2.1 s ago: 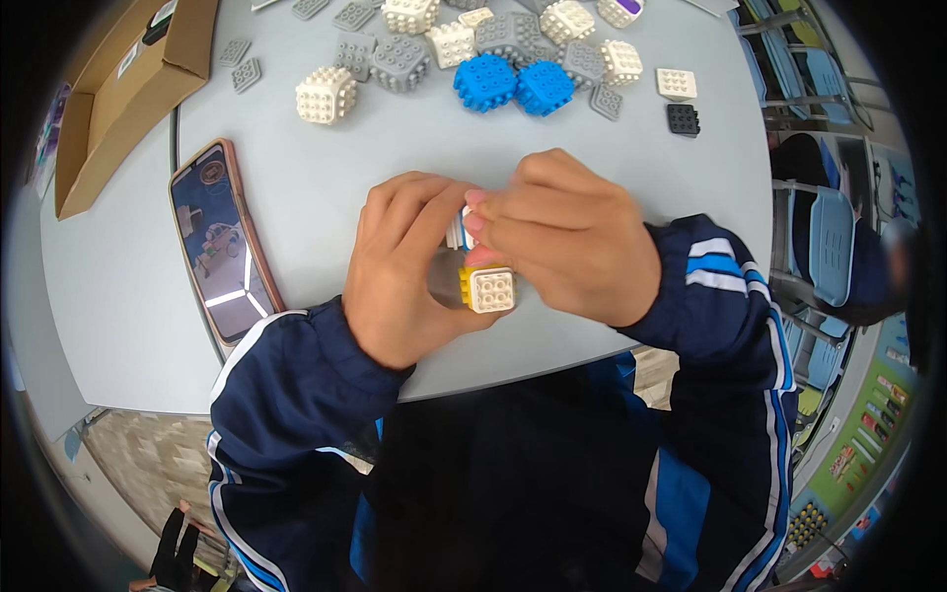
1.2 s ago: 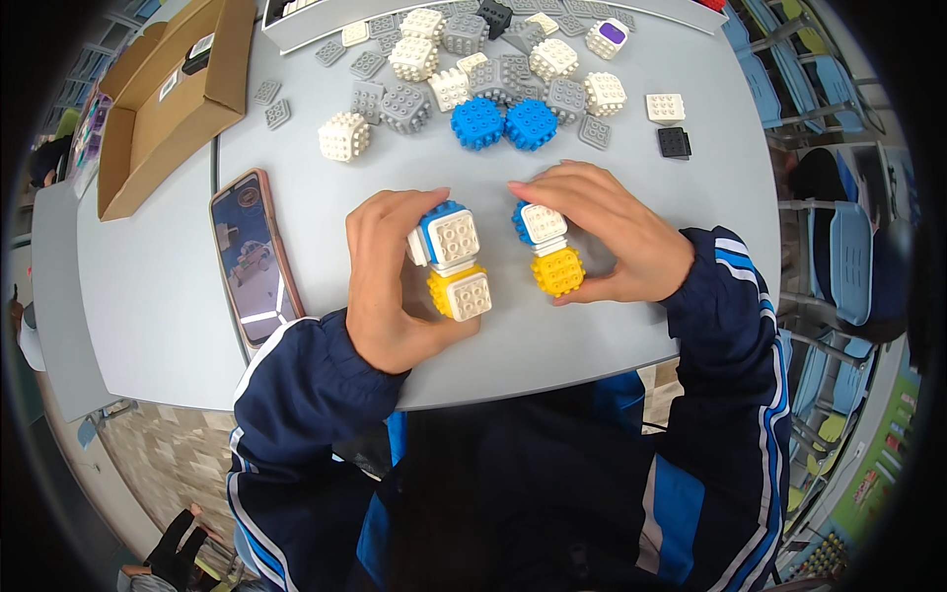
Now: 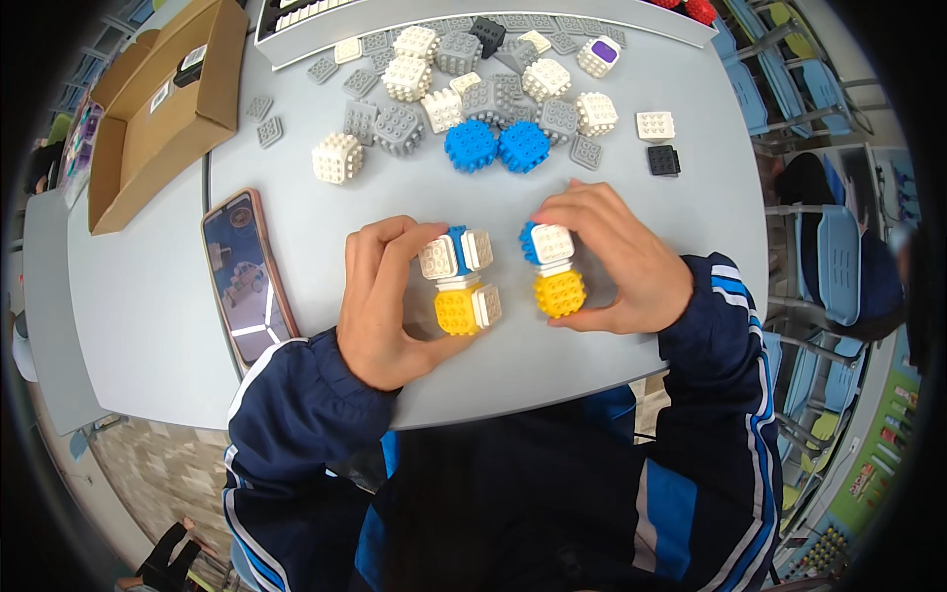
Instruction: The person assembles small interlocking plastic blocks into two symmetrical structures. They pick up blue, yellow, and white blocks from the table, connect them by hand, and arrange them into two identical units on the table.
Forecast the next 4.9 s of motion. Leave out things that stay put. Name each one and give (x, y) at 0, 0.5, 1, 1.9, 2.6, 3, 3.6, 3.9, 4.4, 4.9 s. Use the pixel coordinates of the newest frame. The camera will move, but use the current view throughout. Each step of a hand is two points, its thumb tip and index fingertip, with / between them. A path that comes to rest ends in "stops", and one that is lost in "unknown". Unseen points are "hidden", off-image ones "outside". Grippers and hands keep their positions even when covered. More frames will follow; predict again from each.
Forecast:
yellow and blue block assembly with white side connectors: (460, 281) (431, 267) (441, 291) (445, 282) (489, 310) (484, 321) (478, 328) (468, 328) (467, 331) (474, 337)
yellow and blue block assembly with white top connector: (553, 268) (562, 262) (608, 275) stops
white square connector: (536, 40) (536, 40) (536, 40) (541, 48) (589, 62) (542, 321) (535, 313) (527, 308) (519, 315) (522, 322)
left hand: (464, 322)/(438, 229) (437, 304)/(427, 215) (429, 334)/(458, 231) (460, 299)/(462, 229) (511, 339)/(514, 271) (505, 350)/(504, 285) (503, 357)/(508, 279) (496, 354)/(500, 275) (501, 359)/(504, 282) (498, 353)/(506, 287)
right hand: (561, 307)/(539, 221) (562, 318)/(543, 212) (657, 269)/(616, 202) (551, 58)/(533, 33) (595, 93)/(593, 48) (548, 345)/(557, 313) (544, 331)/(549, 305) (539, 322)/(546, 298) (530, 324)/(544, 307) (535, 331)/(546, 319)

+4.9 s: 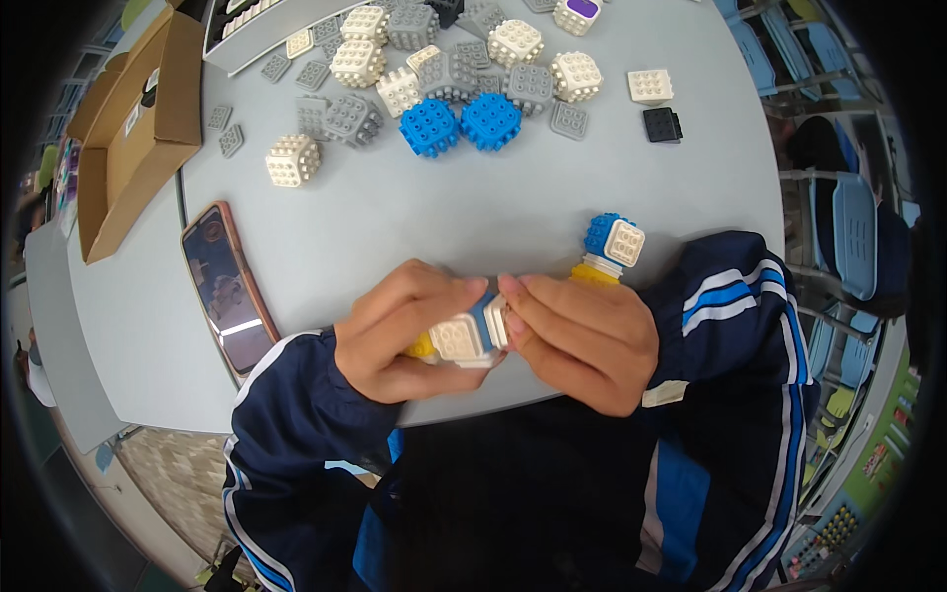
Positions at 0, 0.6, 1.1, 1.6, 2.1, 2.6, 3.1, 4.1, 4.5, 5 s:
yellow and blue block assembly with white side connectors: (447, 339) (408, 228) (385, 237) stops
yellow and blue block assembly with white top connector: (602, 265) (602, 265) (602, 253) (571, 291) (547, 288) (500, 272) (501, 272) (510, 299) stops
white square connector: (497, 323) (446, 205) (439, 203) stops
white square connector: (423, 58) (423, 58) (423, 58) (445, 49) (496, 76) (576, 233) (568, 234) (581, 278) (579, 281) (578, 286)
left hand: (482, 349)/(480, 283) (432, 251)/(409, 165) (569, 350)/(623, 304) (551, 337)/(573, 292) (537, 310)/(554, 265) (515, 307)/(492, 236) (514, 308)/(493, 242) (525, 330)/(511, 266) stops
right hand: (517, 327)/(526, 316) (491, 81)/(469, 48) (457, 38)/(410, 56) (470, 50)/(446, 34) (503, 98)/(491, 55) (575, 228)/(545, 199) (574, 228)/(527, 211) (589, 281)/(515, 251) (585, 294)/(523, 262) (584, 298)/(525, 264)

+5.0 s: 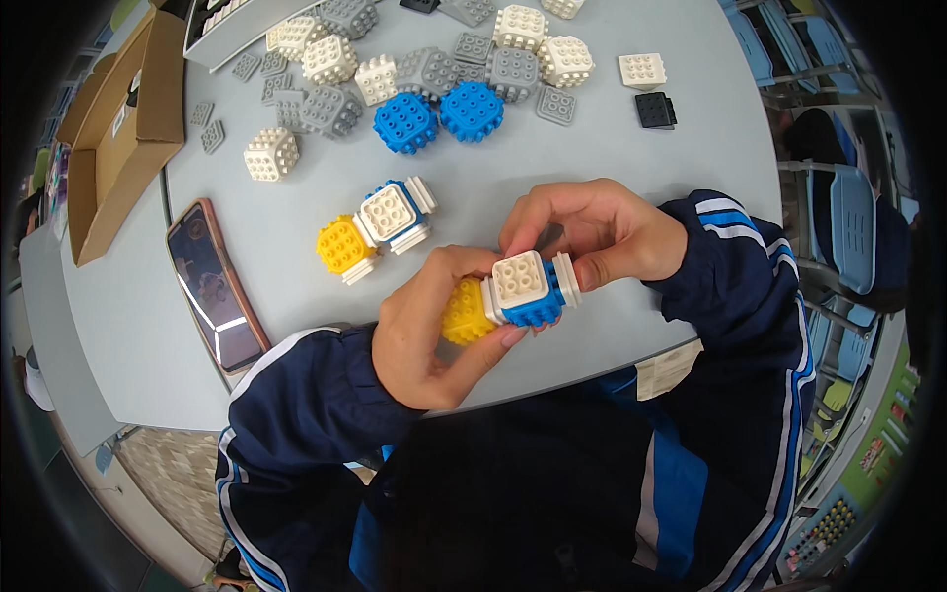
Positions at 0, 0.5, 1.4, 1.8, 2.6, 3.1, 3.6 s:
yellow and blue block assembly with white top connector: (493, 299) (494, 302) (495, 271) (508, 262) (523, 291) stops
white square connector: (565, 280) (567, 282) (577, 273) (560, 325) (534, 356) stops
left hand: (511, 331)/(497, 264) (512, 334)/(499, 267) (506, 311)/(472, 221) (533, 352)/(458, 183) (529, 390)/(500, 200) (528, 363)/(490, 204) (524, 371)/(503, 215)
right hand: (572, 292)/(512, 256) (570, 299)/(516, 260) (586, 300)/(541, 234) (559, 344)/(564, 268) (536, 361)/(479, 207) (536, 361)/(483, 211) (534, 361)/(483, 220)

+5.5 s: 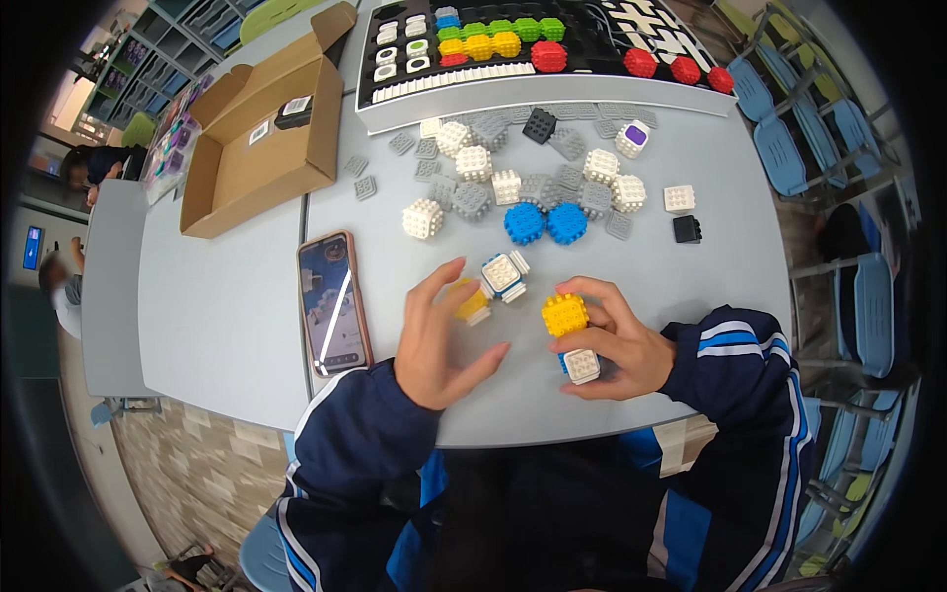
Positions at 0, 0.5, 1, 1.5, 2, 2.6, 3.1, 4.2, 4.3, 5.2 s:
yellow and blue block assembly with white side connectors: (487, 289) (511, 279) (506, 278) (502, 274) (504, 285) (498, 284) (504, 287) (497, 297) (497, 299) (469, 272)
yellow and blue block assembly with white top connector: (571, 339) (552, 327) (536, 331) (537, 318) (530, 331) (523, 341) stops
white square connector: (519, 262) (538, 262) (535, 254) (533, 252) (537, 273) (533, 278) (531, 274) (531, 284) (531, 285) (506, 256)
white square connector: hidden hidden hidden (572, 294) (571, 320) (561, 330) stops
blue studded block: (567, 223) (567, 223) (567, 223) (567, 223) (567, 223) (567, 223) (567, 223) (551, 282) (550, 283) (527, 251)
left hand: (488, 337)/(471, 278) (503, 302)/(521, 268) (505, 301)/(515, 268) (499, 304)/(518, 271) (482, 311)/(514, 270) (482, 315)/(515, 273) (507, 311)/(515, 266) (502, 319)/(512, 280) (500, 320)/(512, 282) (480, 293)/(482, 248)
right hand: (575, 376)/(549, 350) (579, 355)/(541, 352) (581, 342)/(543, 328) (573, 328)/(558, 284) (567, 350)/(552, 306) (563, 373)/(546, 278) (587, 251)/(572, 212) (563, 294)/(557, 284) (564, 298)/(556, 286) (521, 300)/(508, 237)

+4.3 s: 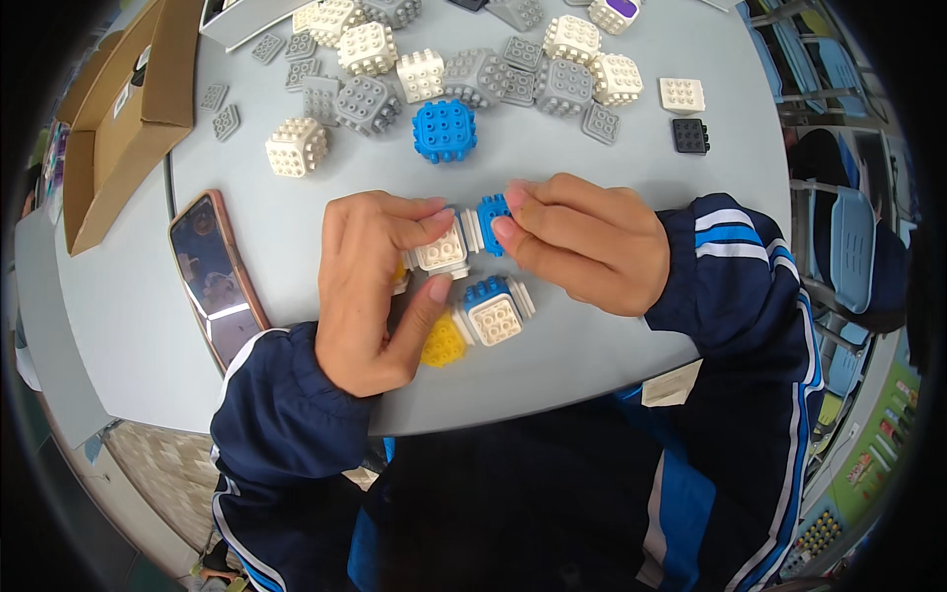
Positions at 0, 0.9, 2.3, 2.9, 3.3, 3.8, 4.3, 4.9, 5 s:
yellow and blue block assembly with white side connectors: (422, 258) (375, 222) (368, 232) stops
yellow and blue block assembly with white top connector: (465, 327) (465, 327) (460, 342) (458, 336) (456, 336) (459, 351) (483, 343) stops
white square connector: (472, 231) (427, 189) stops
white square connector: (522, 299) (522, 299) (504, 328) (509, 303) (505, 302) (505, 322) (537, 318) stops
blue studded block: (502, 223) (461, 178) stops
blue studded block: (444, 132) (444, 132) (530, 328) (535, 294) (532, 292) (534, 311) (562, 299) stops
left hand: (433, 280)/(443, 228) (398, 244)/(389, 183) (490, 417)/(495, 374) (494, 339)/(495, 298) (486, 336)/(488, 299) (490, 355)/(494, 322) (498, 443)/(513, 334) (523, 386)/(568, 324) (514, 389)/(562, 330)
right hand: (523, 238)/(512, 227) (460, 249)/(427, 161) (533, 344)/(541, 331) (546, 305)/(553, 302) (544, 316)/(540, 302) (539, 344)/(535, 321) (540, 440)/(480, 375) (497, 427)/(431, 397) (488, 419)/(430, 395)

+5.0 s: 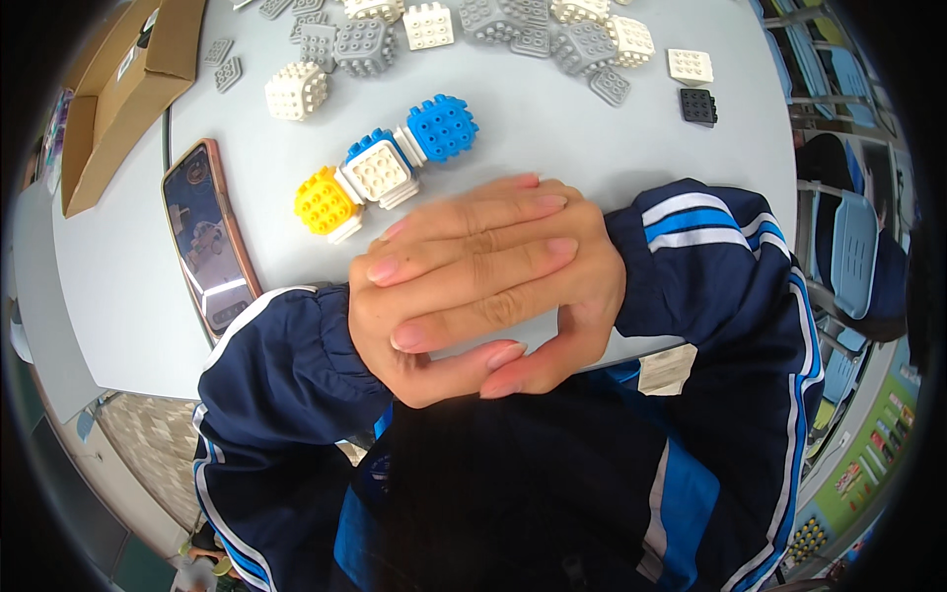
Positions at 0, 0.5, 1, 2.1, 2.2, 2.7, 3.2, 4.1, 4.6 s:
yellow and blue block assembly with white side connectors: (351, 185) (351, 185) (351, 185) (399, 197) (412, 201) (418, 176) (436, 188) (420, 177) (419, 180)
white square connector: (408, 145) (408, 145) (408, 145) (461, 170) (476, 175) (487, 151) (508, 171) (485, 148) (482, 156)
blue studded block: (441, 127) (441, 127) (441, 127) (494, 159) (511, 166) (521, 145) (538, 169) (512, 138) (513, 145)
left hand: (506, 346)/(558, 282) (463, 358)/(531, 270) (462, 346)/(476, 233) (417, 227)/(403, 154) (433, 236)/(417, 159) (448, 237)/(414, 138) (445, 235)/(420, 163) (432, 227)/(402, 160) (425, 220)/(405, 156)
right hand: (477, 379)/(414, 345) (460, 361)/(426, 345) (494, 355)/(435, 344) (465, 221)/(421, 110) (470, 247)/(421, 133) (468, 217)/(450, 141) (472, 226)/(456, 152) (545, 61)/(550, 22) (568, 36)/(569, 10)

